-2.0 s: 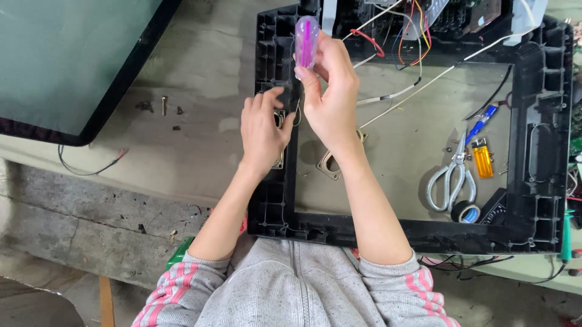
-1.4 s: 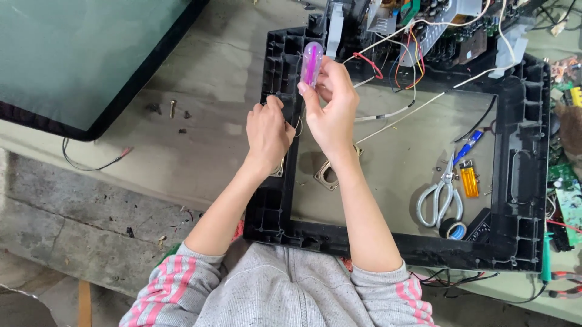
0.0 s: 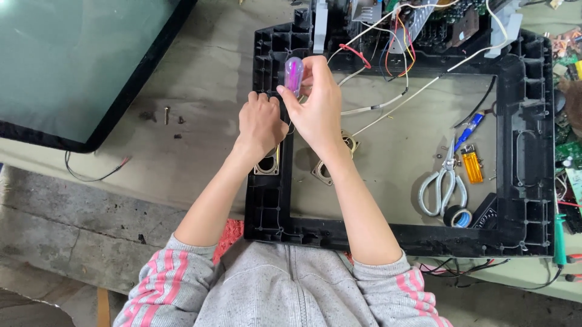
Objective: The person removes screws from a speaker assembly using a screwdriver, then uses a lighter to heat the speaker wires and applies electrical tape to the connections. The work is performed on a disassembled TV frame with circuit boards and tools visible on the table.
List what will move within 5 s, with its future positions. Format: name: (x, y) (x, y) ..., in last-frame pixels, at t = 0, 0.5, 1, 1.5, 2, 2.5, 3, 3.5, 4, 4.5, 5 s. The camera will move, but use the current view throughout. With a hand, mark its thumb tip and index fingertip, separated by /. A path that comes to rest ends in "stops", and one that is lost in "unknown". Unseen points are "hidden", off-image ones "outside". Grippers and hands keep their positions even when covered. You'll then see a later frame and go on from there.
purple-handled screwdriver: (293, 78) (316, 135) (298, 143) (299, 140) (266, 98) (250, 100) (239, 92) (241, 96) (210, 101) (222, 98) (223, 87)
small black plastic clip: hidden hidden (226, 94) (175, 113) (182, 110) stops
left hand: (282, 122)/(271, 108) (279, 117)/(271, 121) (237, 98)/(230, 98) (179, 113)/(174, 109) (189, 117)/(191, 113) (188, 119)/(190, 115) (235, 116)/(236, 107) (243, 111)/(246, 113) (245, 113)/(229, 115) (253, 112)/(249, 109) (252, 109)/(245, 108)
right hand: (281, 88)/(298, 72) (305, 135)/(316, 121) (296, 150)/(302, 137) (290, 144)/(301, 133) (251, 94)/(271, 82) (234, 99)/(250, 87) (217, 98)/(228, 89) (212, 92)/(249, 99) (207, 71)/(215, 96) (212, 70)/(245, 101) (212, 90)/(218, 75)

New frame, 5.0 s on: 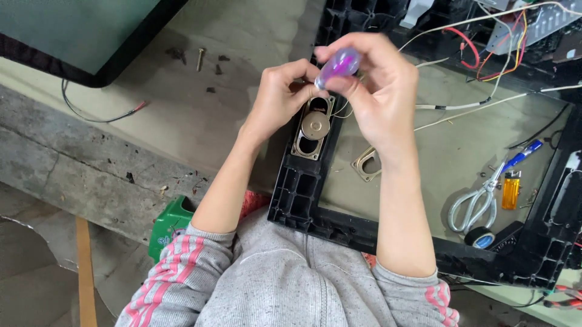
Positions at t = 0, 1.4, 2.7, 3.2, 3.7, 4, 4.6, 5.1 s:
purple-handled screwdriver: (336, 69) (355, 77) (358, 73) (367, 73) (361, 72) (371, 81) (377, 73) (410, 66)
left hand: (330, 90)/(322, 87) (320, 88)/(328, 85) (328, 92)/(336, 81) (331, 89)/(334, 82) (328, 92)/(330, 84) (329, 88)/(326, 88) (337, 89)/(328, 85) (321, 102)/(322, 85)
right hand: (321, 70)/(333, 49) (327, 87)/(354, 51) (348, 82)/(355, 47) (341, 81)/(368, 52) (334, 85)/(375, 33) (337, 82)/(353, 47) (344, 75)/(366, 60) (400, 57)/(422, 31)

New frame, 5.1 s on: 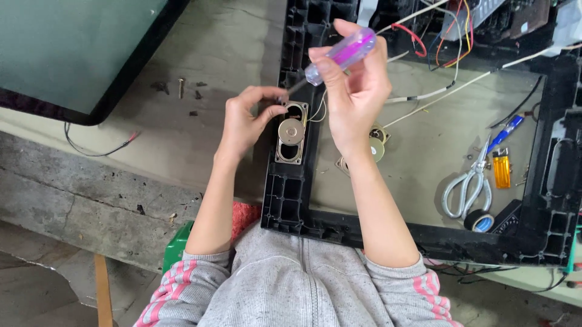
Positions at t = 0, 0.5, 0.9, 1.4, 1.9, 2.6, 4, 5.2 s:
purple-handled screwdriver: (335, 60) (318, 68) (330, 70) (341, 69) (344, 70) (372, 150) (423, 191) (396, 186)
small oblong metal speaker: (291, 133) (291, 133) (291, 133) (291, 133) (291, 133) (292, 131) (333, 190) (349, 176)
small oblong metal speaker with white sticker: (370, 148) (370, 148) (370, 148) (370, 148) (370, 148) (370, 148) (425, 158) (422, 162)
long white speaker wire: (391, 25) (391, 25) (391, 25) (391, 25) (391, 25) (391, 25) (403, 58) (381, 64)
left hand: (286, 107)/(284, 92) (254, 111)/(257, 102) (249, 130)/(229, 103) (184, 103)/(186, 99) (244, 118)/(230, 90) (286, 122)/(274, 83) (325, 173)/(351, 174) (340, 178)/(349, 167)
right hand: (322, 53)/(338, 29) (317, 55)/(331, 39) (348, 48)/(340, 41) (365, 45)/(351, 34) (365, 45)/(354, 35) (362, 160)/(377, 129) (393, 175)/(393, 171) (368, 169)/(380, 178)

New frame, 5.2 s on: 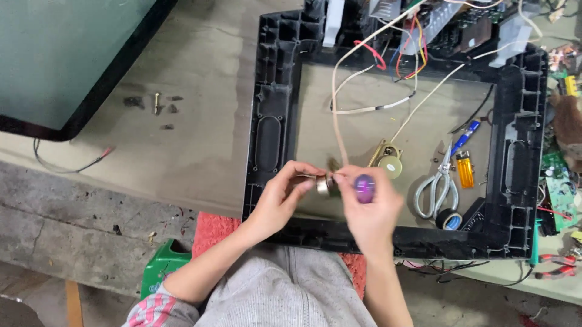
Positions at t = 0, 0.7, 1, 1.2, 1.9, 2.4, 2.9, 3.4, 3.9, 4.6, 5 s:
purple-handled screwdriver: (365, 189) (360, 176) (365, 176) (370, 173) (343, 162) (353, 165) (356, 169) (348, 179) (365, 179) (383, 144) (355, 137)
small oblong metal speaker: (325, 183) (319, 183) (317, 179) (319, 179) (310, 174) (316, 174) (316, 180) (308, 174) (316, 175) (324, 177) (329, 176)
long white speaker wire: (335, 77) (336, 74) (340, 71) (341, 66) (333, 70) (335, 72) (340, 76) (345, 75) (360, 83) (361, 69) (384, 75)
left hand: (313, 184)/(321, 173) (309, 172)/(315, 169) (314, 175)/(316, 174) (315, 171)/(316, 174) (314, 176)/(313, 165) (302, 163)/(305, 163) (316, 169)/(315, 164) (308, 158)/(310, 159) (291, 148)/(298, 150) (317, 167)/(327, 158) (320, 173)/(325, 150)
right hand: (338, 174)/(349, 182) (327, 174)/(333, 171) (327, 176)/(329, 171) (330, 172)/(332, 166) (319, 167)/(324, 154) (328, 168)/(331, 158) (325, 172)/(326, 167) (318, 179)/(317, 175) (333, 182)/(333, 177) (335, 157)/(351, 128) (337, 150)/(334, 124)

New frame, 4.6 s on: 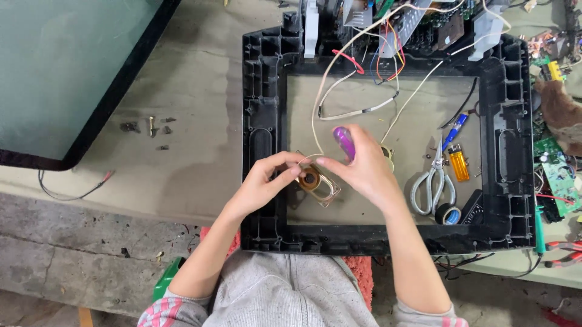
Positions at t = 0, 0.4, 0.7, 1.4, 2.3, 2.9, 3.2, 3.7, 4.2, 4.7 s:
purple-handled screwdriver: (346, 144) (328, 140) (347, 131) stops
small oblong metal speaker: (312, 181) (317, 180) (317, 182) (318, 180) (322, 178) (323, 178) (325, 179) (319, 177) (315, 176) (318, 182)
orange lighter: (459, 163) (459, 163) (459, 163) (460, 154) (307, 204) (306, 202) (305, 197) (341, 190) (329, 181) (331, 189)
long white speaker wire: (326, 76) (340, 81) (310, 72) (299, 68) (298, 71) (299, 71) (301, 69) (301, 70) (302, 76) (309, 75)
left hand: (303, 172)/(313, 163) (308, 178)/(311, 155) (305, 166)/(302, 174) (297, 155)/(307, 156) (312, 149)/(321, 149) (314, 149)/(323, 146) (315, 149)/(324, 147) (316, 152)/(323, 153) (313, 159)/(322, 156) (319, 164)/(327, 157)
right hand: (321, 161)/(334, 132) (326, 155)/(321, 130) (344, 140)/(339, 119) (455, 163)/(470, 152) (310, 178)/(301, 204) (309, 185)/(301, 201) (311, 183)/(297, 190) (313, 192)/(321, 185) (311, 184)/(313, 187) (310, 192)/(322, 187)

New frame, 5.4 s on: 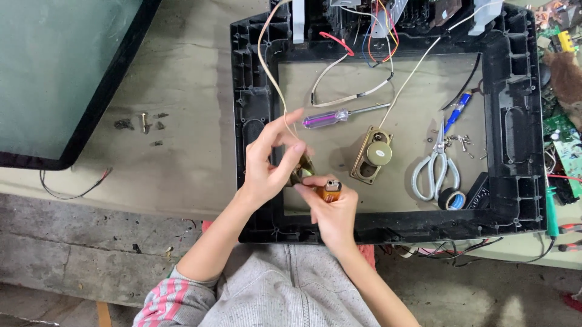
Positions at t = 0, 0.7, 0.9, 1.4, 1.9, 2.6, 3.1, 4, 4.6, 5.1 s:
small oblong metal speaker: (301, 170) (290, 185) (306, 175) (312, 181) (312, 181) (311, 181) (311, 180) (305, 181) (294, 181) (290, 185)
orange lighter: (332, 191) (325, 190) (325, 186) (334, 195) (328, 191) (324, 187) (321, 184) (330, 167) stops
long white speaker wire: (260, 53) (294, 54) (307, 55) (300, 56) (301, 56) (302, 58) (302, 58) (301, 47) (288, 53) (294, 59)
left hand: (302, 144)/(300, 112) (328, 151)/(329, 149) (333, 148)/(329, 150) (328, 151)/(331, 149) (327, 156)/(328, 155) (328, 156)/(330, 151) (327, 158)/(331, 154) (325, 156)/(328, 155) (310, 154)/(315, 148) (309, 159)/(315, 155)
right hand: (298, 188)/(305, 185) (296, 189)/(301, 187) (293, 186)/(300, 181) (337, 168)/(320, 190) (327, 174)/(330, 202) (319, 171)/(324, 201) (322, 174)/(321, 198) (298, 175)/(309, 176) (292, 178)/(303, 180) (297, 170)/(306, 172)

